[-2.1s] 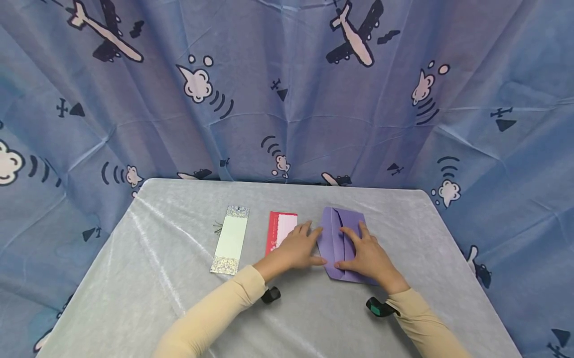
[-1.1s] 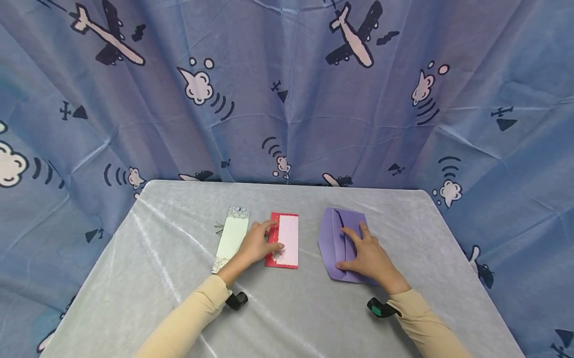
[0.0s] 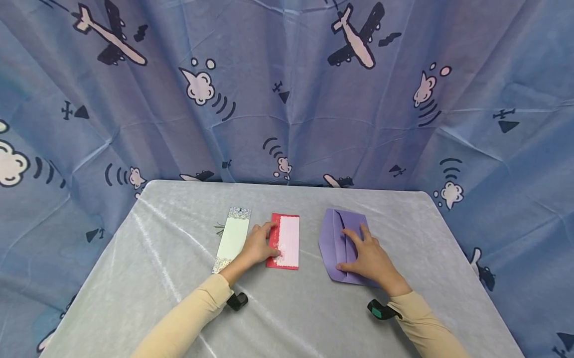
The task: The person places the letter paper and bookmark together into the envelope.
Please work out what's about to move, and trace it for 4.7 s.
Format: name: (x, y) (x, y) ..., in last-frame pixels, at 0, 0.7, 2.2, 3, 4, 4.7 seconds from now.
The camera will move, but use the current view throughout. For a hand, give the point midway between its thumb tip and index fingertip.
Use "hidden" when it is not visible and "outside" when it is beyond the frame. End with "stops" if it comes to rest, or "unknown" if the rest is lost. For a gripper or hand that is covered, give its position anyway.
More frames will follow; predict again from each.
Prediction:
red and pink letter paper: (284, 242) (285, 240) (290, 240) (298, 238) (314, 236) (321, 236)
left hand: (288, 238) (289, 239) (293, 239) (300, 235) (317, 234) (325, 233)

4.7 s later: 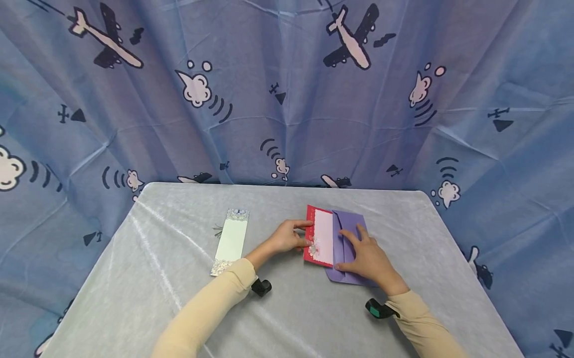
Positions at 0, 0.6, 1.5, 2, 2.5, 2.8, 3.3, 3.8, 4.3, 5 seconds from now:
red and pink letter paper: (319, 237) (321, 235) (324, 235) (327, 236) (331, 236) stops
left hand: (323, 234) (324, 232) (328, 233) (330, 233) (334, 235) (337, 235) (338, 235) (340, 236) (341, 236) (337, 233)

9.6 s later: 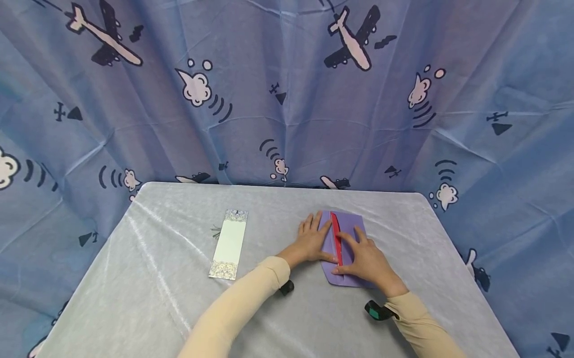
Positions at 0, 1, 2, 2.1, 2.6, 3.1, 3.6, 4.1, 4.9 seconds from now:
red and pink letter paper: (338, 239) (341, 239) (338, 227) stops

